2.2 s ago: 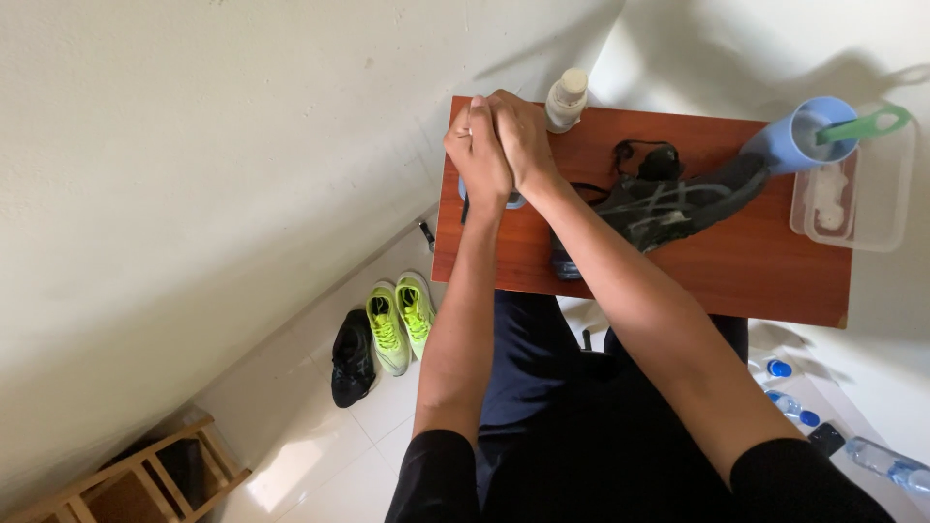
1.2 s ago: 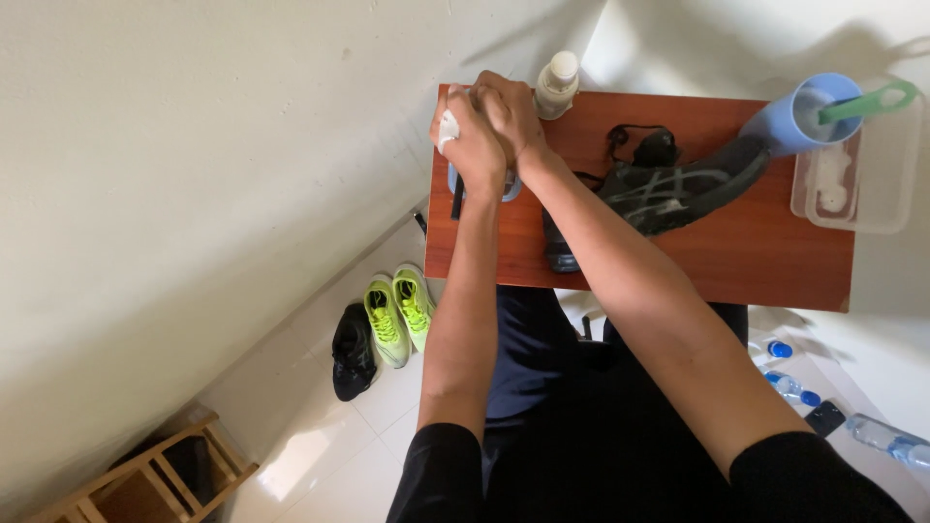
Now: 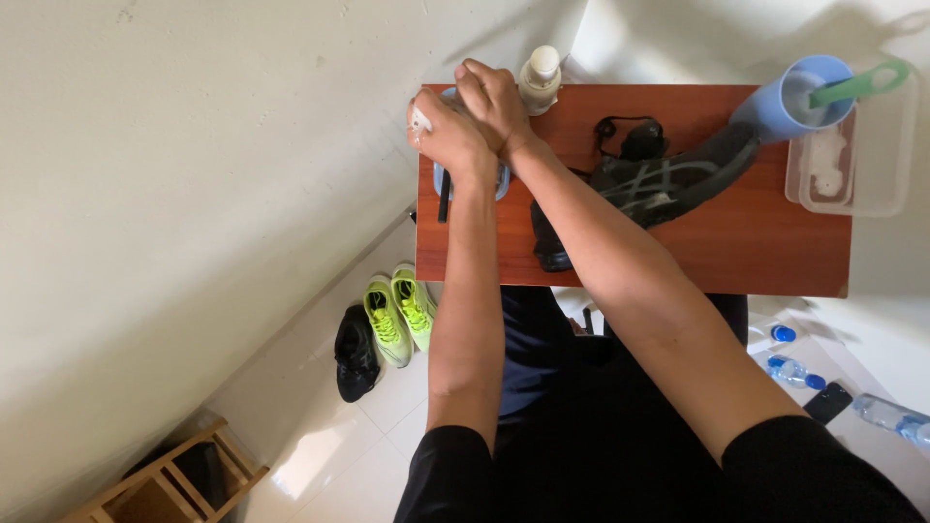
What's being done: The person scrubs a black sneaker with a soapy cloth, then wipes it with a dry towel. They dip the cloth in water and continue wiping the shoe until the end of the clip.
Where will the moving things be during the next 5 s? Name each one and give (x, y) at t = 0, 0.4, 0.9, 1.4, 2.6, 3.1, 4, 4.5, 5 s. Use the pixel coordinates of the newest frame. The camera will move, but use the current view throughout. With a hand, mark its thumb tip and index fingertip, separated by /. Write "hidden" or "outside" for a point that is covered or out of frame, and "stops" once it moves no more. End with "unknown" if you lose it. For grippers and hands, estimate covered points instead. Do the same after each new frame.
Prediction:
beige cloth with dark trim: (462, 113) (461, 116) (465, 90) (461, 92) (487, 121) (663, 195) (652, 194) (629, 212) (646, 253)
black sneaker with grey stripes: (648, 190) (648, 190) (648, 190) (648, 190) (648, 190) (648, 190) (683, 174) (668, 180) (667, 188)
left hand: (431, 97)/(442, 115) (426, 101)/(441, 122) (432, 101)/(464, 68) (431, 87)/(423, 59) (362, 38)/(387, 42) (584, 138)/(548, 134) (635, 220)/(608, 178) (582, 236)/(572, 214) (619, 255)/(587, 220)
right hand: (455, 71)/(474, 102) (453, 80)/(466, 102) (472, 46)/(471, 52) (471, 93)/(456, 57) (511, 89)/(511, 70) (772, 118)/(768, 110) (675, 204)/(668, 184) (637, 223)/(625, 217) (686, 261)/(674, 255)

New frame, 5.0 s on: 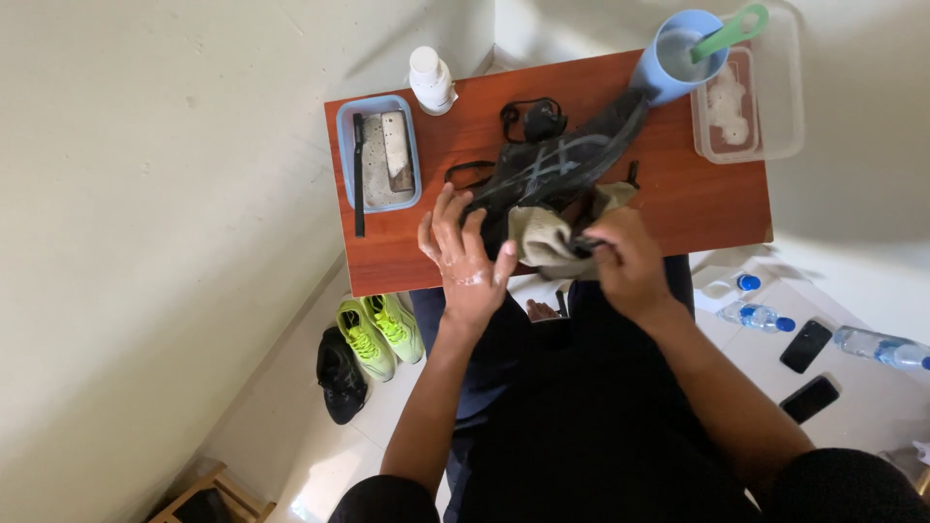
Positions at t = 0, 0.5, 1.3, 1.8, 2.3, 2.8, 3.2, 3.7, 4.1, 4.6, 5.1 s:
beige cloth with dark trim: (559, 235) (658, 210) (596, 186) (601, 186) (574, 215) (575, 206) (567, 189) (620, 183) (583, 181) (560, 187) (579, 220)
black sneaker with grey stripes: (552, 171) (556, 170) (545, 184) (551, 181) (550, 175) (550, 166) (553, 151) (544, 157) (541, 157) (536, 139) (539, 139)
left hand: (518, 244)/(487, 215) (531, 245)/(501, 215) (489, 206)/(485, 180) (498, 210)/(496, 183) (510, 290)/(498, 188) (503, 256)/(484, 177) (511, 254)/(477, 170) (511, 243)/(472, 157) (513, 244)/(473, 161) (514, 229)/(462, 156) (513, 221)/(461, 154)
right hand: (598, 237)/(586, 232) (721, 172)/(718, 163) (574, 177)/(591, 157) (580, 207)/(566, 179) (549, 228)/(535, 204) (536, 235)/(526, 199) (521, 217)/(505, 190) (670, 147)/(674, 132) (561, 208)/(582, 143) (549, 201)/(555, 177) (583, 239)/(603, 194)

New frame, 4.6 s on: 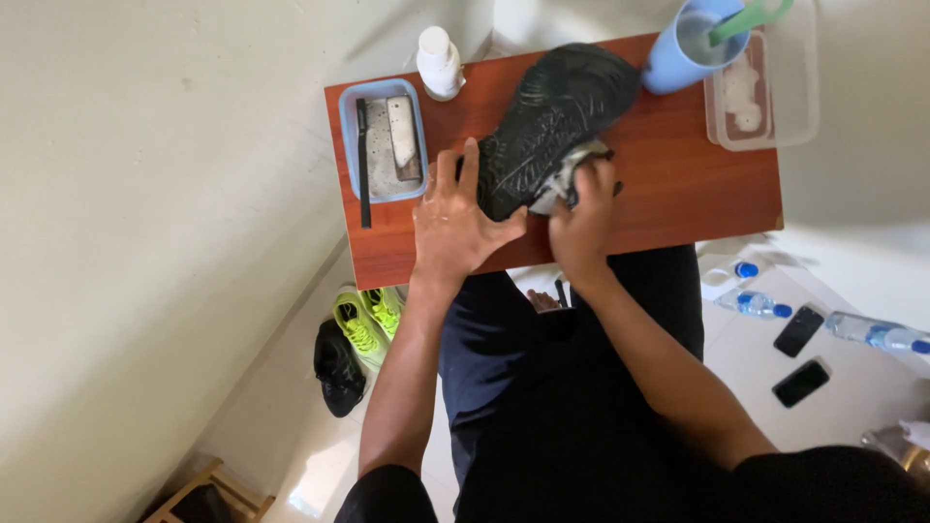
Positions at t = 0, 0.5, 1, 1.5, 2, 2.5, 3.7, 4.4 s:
beige cloth with dark trim: (571, 174) (592, 208) (557, 199) (588, 132) (640, 161) (536, 202) (652, 155) (580, 228)
black sneaker with grey stripes: (549, 125) (553, 125) (547, 121) (551, 161) (557, 151) (572, 152) stops
left hand: (527, 218)/(473, 142) (526, 211)/(472, 140) (521, 212)/(470, 142) (530, 237)/(494, 160) (531, 236)/(492, 162) (531, 246)/(488, 171) (536, 248)/(490, 184) (529, 246)/(488, 183)
right hand: (559, 190)/(566, 164) (596, 228)/(617, 182) (542, 224)/(572, 185) (588, 161)/(617, 116) (643, 171)/(715, 145) (526, 224)/(554, 175) (662, 153)/(711, 129) (582, 247)/(601, 190)

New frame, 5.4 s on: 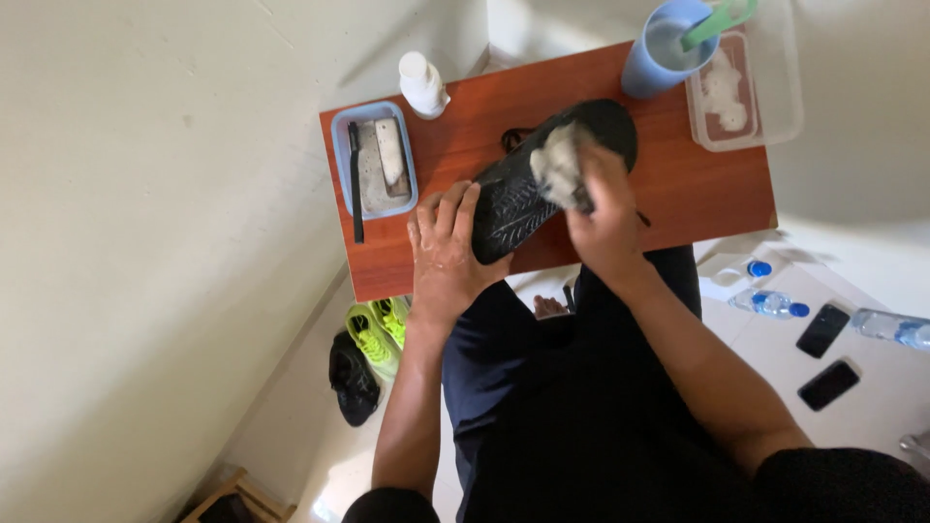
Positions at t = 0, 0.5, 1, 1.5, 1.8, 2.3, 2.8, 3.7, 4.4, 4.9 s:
beige cloth with dark trim: (562, 167) (533, 186) (501, 235) (611, 198) (596, 183) (518, 254) (534, 140) (595, 210) (541, 266) (574, 176)
black sneaker with grey stripes: (535, 182) (553, 165) (554, 169) (547, 173) (548, 174) (553, 171) (538, 187) (544, 176) (550, 175) (534, 182)
right hand: (558, 178)/(566, 152) (525, 204)/(523, 188) (502, 267)/(504, 243) (615, 206)/(639, 175) (604, 194)/(605, 150) (530, 275)/(520, 235) (527, 169)/(517, 145) (582, 232)/(594, 198) (549, 277)/(531, 251) (572, 197)/(594, 162)

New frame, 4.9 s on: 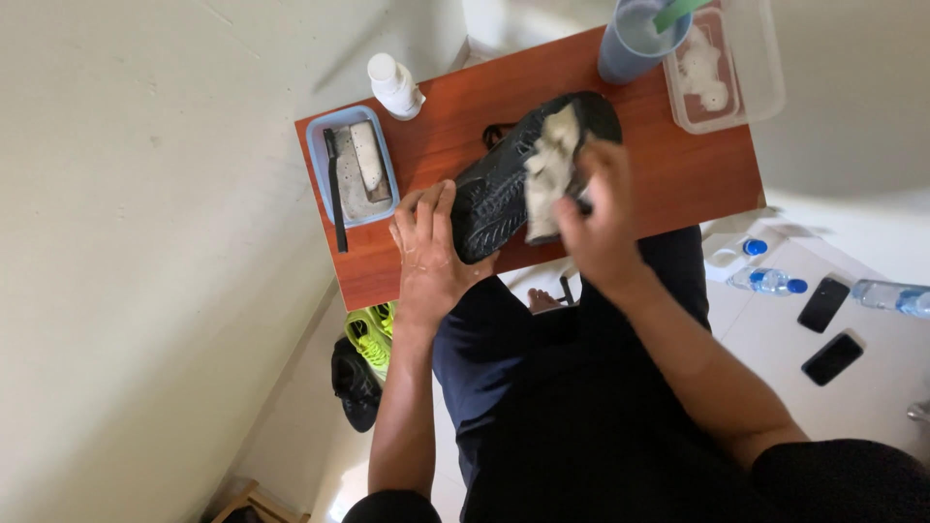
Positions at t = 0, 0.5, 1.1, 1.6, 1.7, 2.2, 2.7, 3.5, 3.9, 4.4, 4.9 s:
beige cloth with dark trim: (552, 170) (495, 250) (527, 181) (576, 223) (603, 208) (637, 204) (720, 183) (702, 168) (721, 167) stops
black sneaker with grey stripes: (516, 177) (536, 167) (513, 178) (526, 171) (526, 169) (534, 187) (525, 198) (525, 198) (508, 206) (522, 206) (522, 206)
left hand: (491, 254)/(453, 185) (481, 254)/(453, 182) (491, 253)/(452, 184) (484, 236)/(458, 182) (479, 238)/(463, 183) (500, 250)/(486, 231) (632, 253)/(635, 232) (678, 259)/(679, 217) (512, 278)/(493, 245) (346, 239)/(330, 232) (356, 219)/(340, 209)
right hand: (554, 191)/(573, 154) (501, 267)/(499, 240) (537, 188)/(543, 153) (587, 246)/(588, 205) (610, 221)/(610, 182) (634, 215)/(666, 179) (736, 180)/(764, 179) (718, 190)/(732, 161) (541, 195)/(535, 177) (380, 184)/(378, 181) (380, 159)/(357, 167)

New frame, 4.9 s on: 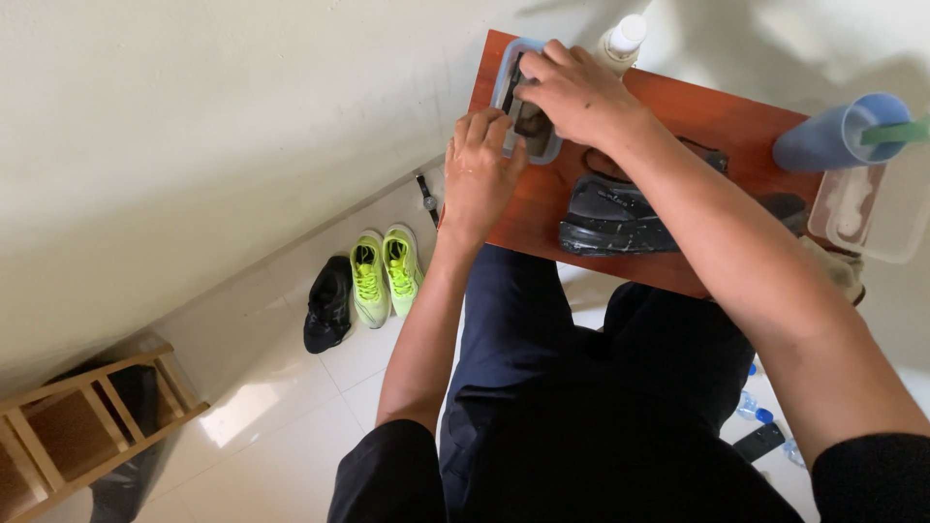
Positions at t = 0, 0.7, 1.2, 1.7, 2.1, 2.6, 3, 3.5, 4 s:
wooden scrub brush with white bristles: (535, 113) (549, 77) (572, 74) (585, 83) (634, 82) (920, 182) (917, 193) (820, 160) (913, 181)
left hand: (517, 142)/(510, 125) (517, 146)/(504, 119) (517, 149)/(505, 121) (520, 154)/(509, 130) (559, 159)/(553, 121) (822, 233)/(825, 198) (835, 274)/(848, 243) (808, 283)/(818, 253) (815, 294)/(838, 260)
right hand: (553, 103)/(528, 98) (548, 95)/(577, 83) (571, 98)/(584, 80) (587, 110)/(601, 82) (654, 103)/(661, 82) outside outside (845, 158)/(864, 152) outside

